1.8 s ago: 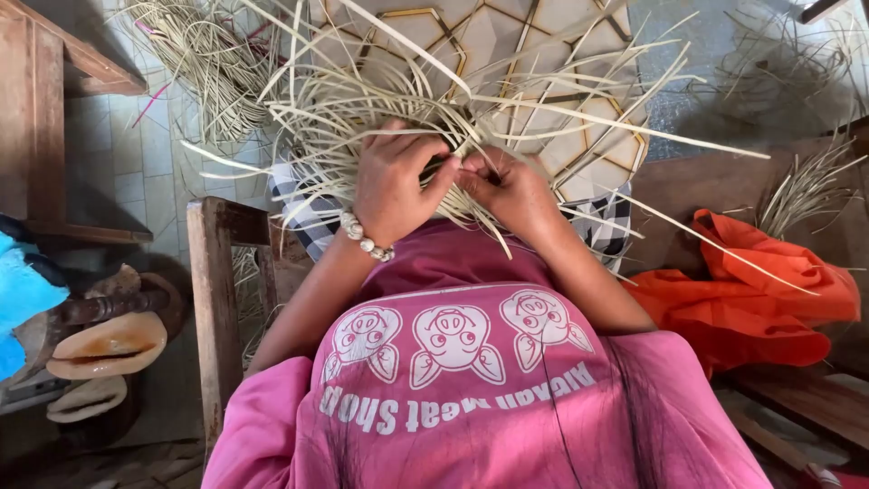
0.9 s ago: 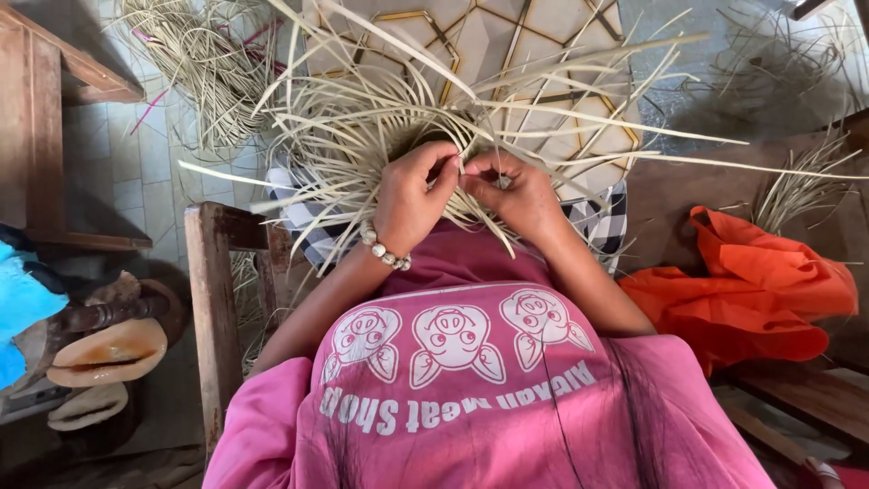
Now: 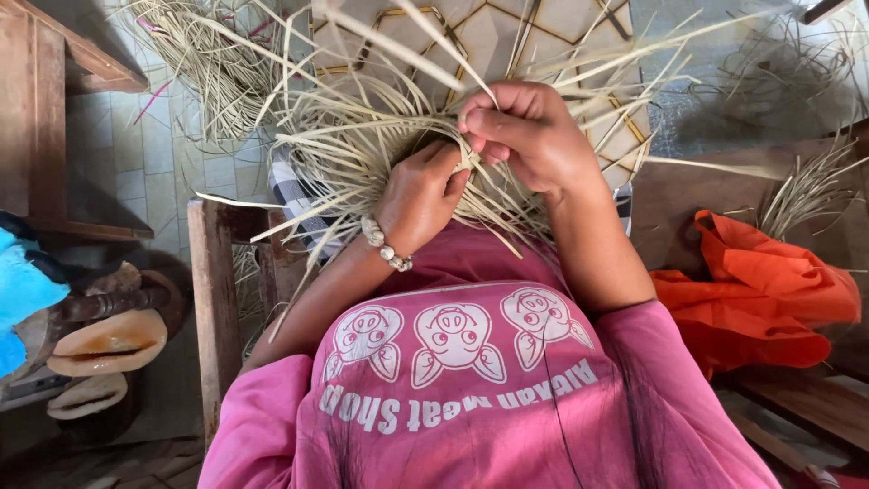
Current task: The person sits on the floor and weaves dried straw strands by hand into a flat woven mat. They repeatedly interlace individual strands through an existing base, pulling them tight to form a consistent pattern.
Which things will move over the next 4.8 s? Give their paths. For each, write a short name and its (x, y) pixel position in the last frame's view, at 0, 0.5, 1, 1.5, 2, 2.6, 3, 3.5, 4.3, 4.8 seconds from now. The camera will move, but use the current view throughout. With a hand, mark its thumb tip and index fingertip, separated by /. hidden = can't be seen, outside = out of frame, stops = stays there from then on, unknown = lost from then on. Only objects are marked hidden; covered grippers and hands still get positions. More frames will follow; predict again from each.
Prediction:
partly woven straw piece with loose strands: (434, 152) (427, 149) (416, 151) (416, 146) (412, 150) (408, 155) (443, 78) (440, 92) (422, 87) (428, 94)
left hand: (460, 173)/(458, 165) (454, 162)/(445, 175) (436, 164)/(432, 162) (417, 140)/(412, 172) (429, 158)/(427, 154) (448, 168)/(443, 144) (480, 71)/(492, 73) (465, 87)/(467, 84) (444, 95)/(446, 96) (454, 108)/(456, 87)
right hand: (466, 120)/(460, 125) (451, 155)/(452, 147) (450, 165)/(453, 153) (456, 196)/(461, 176) (449, 188)/(447, 179) (430, 135)/(416, 113) (499, 100)/(491, 88) (477, 136)/(465, 124) (456, 107)/(457, 106) (453, 91)/(463, 89)

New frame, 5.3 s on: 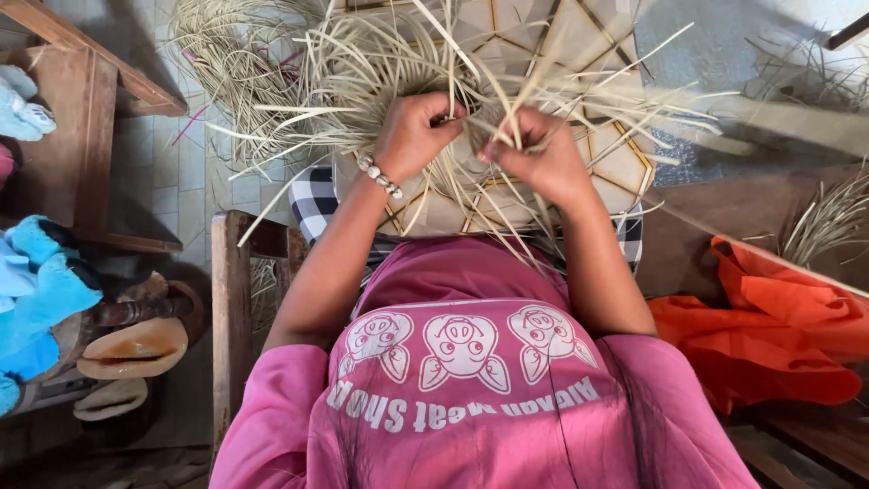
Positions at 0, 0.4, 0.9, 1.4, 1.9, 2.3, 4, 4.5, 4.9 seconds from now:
left hand: (465, 122)/(465, 124) (463, 126)/(477, 118) (472, 123)/(460, 131) (472, 133)/(467, 135) (459, 122)/(449, 138) (465, 139)/(440, 147) (466, 122)/(462, 126) (469, 149)/(449, 153) (464, 107)/(448, 122)
right hand: (482, 153)/(487, 150) (509, 140)/(517, 126) (476, 143)/(483, 134) (494, 97)/(497, 107) (484, 124)/(481, 113) (480, 94)/(480, 99) (483, 101)/(478, 107) unknown

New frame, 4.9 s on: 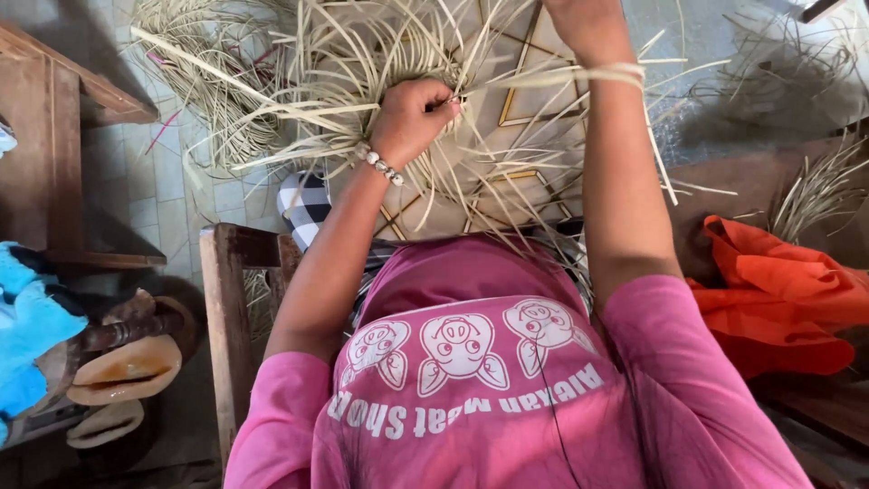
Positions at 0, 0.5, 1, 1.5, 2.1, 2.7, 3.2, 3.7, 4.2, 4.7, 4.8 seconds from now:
left hand: (460, 104)/(445, 121) (461, 99)/(442, 116) (454, 109)/(444, 122) (439, 113)/(440, 126) (453, 140)/(445, 125) (457, 118)/(447, 136) (448, 118)/(450, 115) (454, 110)/(443, 121) (454, 118)/(443, 128) (457, 111)/(450, 121) (456, 105)/(451, 114)

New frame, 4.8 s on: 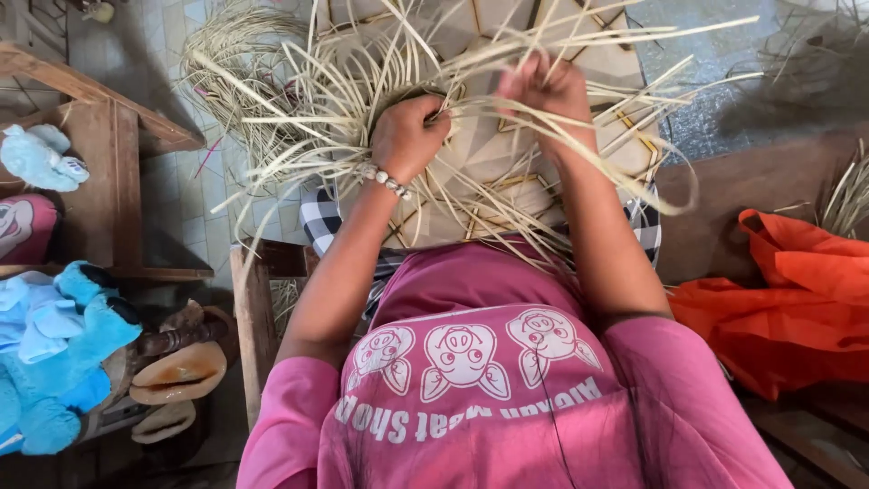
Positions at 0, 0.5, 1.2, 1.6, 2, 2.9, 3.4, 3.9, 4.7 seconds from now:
partly woven straw piece with loose strands: (418, 117) (425, 119) (420, 120) (415, 139) (420, 124) (408, 123) (426, 127) (417, 135) (417, 136)
left hand: (447, 115)/(443, 124) (458, 109)/(449, 124) (442, 100)/(437, 106) (377, 7)/(376, 19) (402, 56)/(398, 66) (336, 131)/(331, 116) (459, 118)/(442, 132) (438, 129)/(410, 148) (442, 136)/(432, 131)
right hand: (499, 81)/(500, 94) (500, 202)/(530, 189) (468, 172)/(480, 176) (475, 193)/(488, 197) (478, 127)/(471, 126) (448, 124)/(442, 79) (467, 151)/(465, 158) (458, 144)/(452, 137) (453, 131)/(451, 126)

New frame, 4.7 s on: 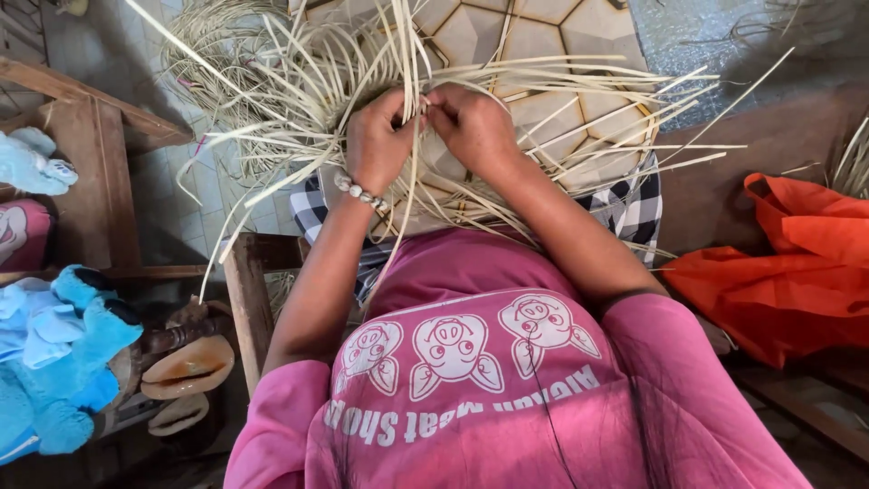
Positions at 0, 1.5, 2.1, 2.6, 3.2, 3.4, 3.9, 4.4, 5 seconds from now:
partly woven straw piece with loose strands: (396, 120) (406, 130) (403, 131) (399, 134) (403, 127) (406, 129) (403, 127) (399, 130) (391, 144)
left hand: (423, 118)/(412, 113) (418, 121)/(413, 129) (417, 135)/(408, 136) (410, 132)/(396, 135) (458, 241)/(438, 243) (439, 149)/(448, 143) (395, 140)/(406, 132) (404, 125)/(403, 114) (397, 139)/(390, 147)
right hand: (435, 112)/(432, 107) (460, 121)/(451, 117) (433, 143)/(423, 141) (425, 133)/(419, 131) (425, 118)/(427, 124) (425, 121)/(429, 129) (447, 93)/(436, 90) (419, 144)/(407, 112) (402, 155)/(411, 151)

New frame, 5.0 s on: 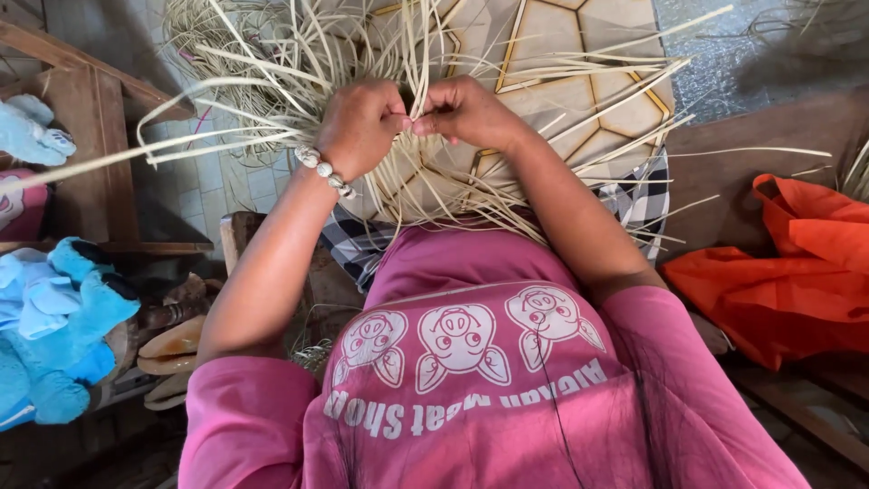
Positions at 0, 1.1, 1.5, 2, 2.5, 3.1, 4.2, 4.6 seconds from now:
partly woven straw piece with loose strands: (402, 122) (406, 141) (403, 144) (410, 140) (421, 137) stops
left hand: (408, 117)/(400, 124) (408, 153)/(405, 151) (398, 146)/(404, 144) (415, 151)/(417, 147) (432, 141)/(420, 143) (410, 137)/(419, 133) (427, 132)/(418, 133) (419, 145)/(413, 138)
right hand: (412, 133)/(422, 130) (429, 146)/(432, 143) (429, 137)/(432, 146) (442, 134)/(442, 147) (446, 167)/(443, 123) (444, 139)/(453, 141) (445, 158)/(449, 133) (452, 143)/(448, 130)

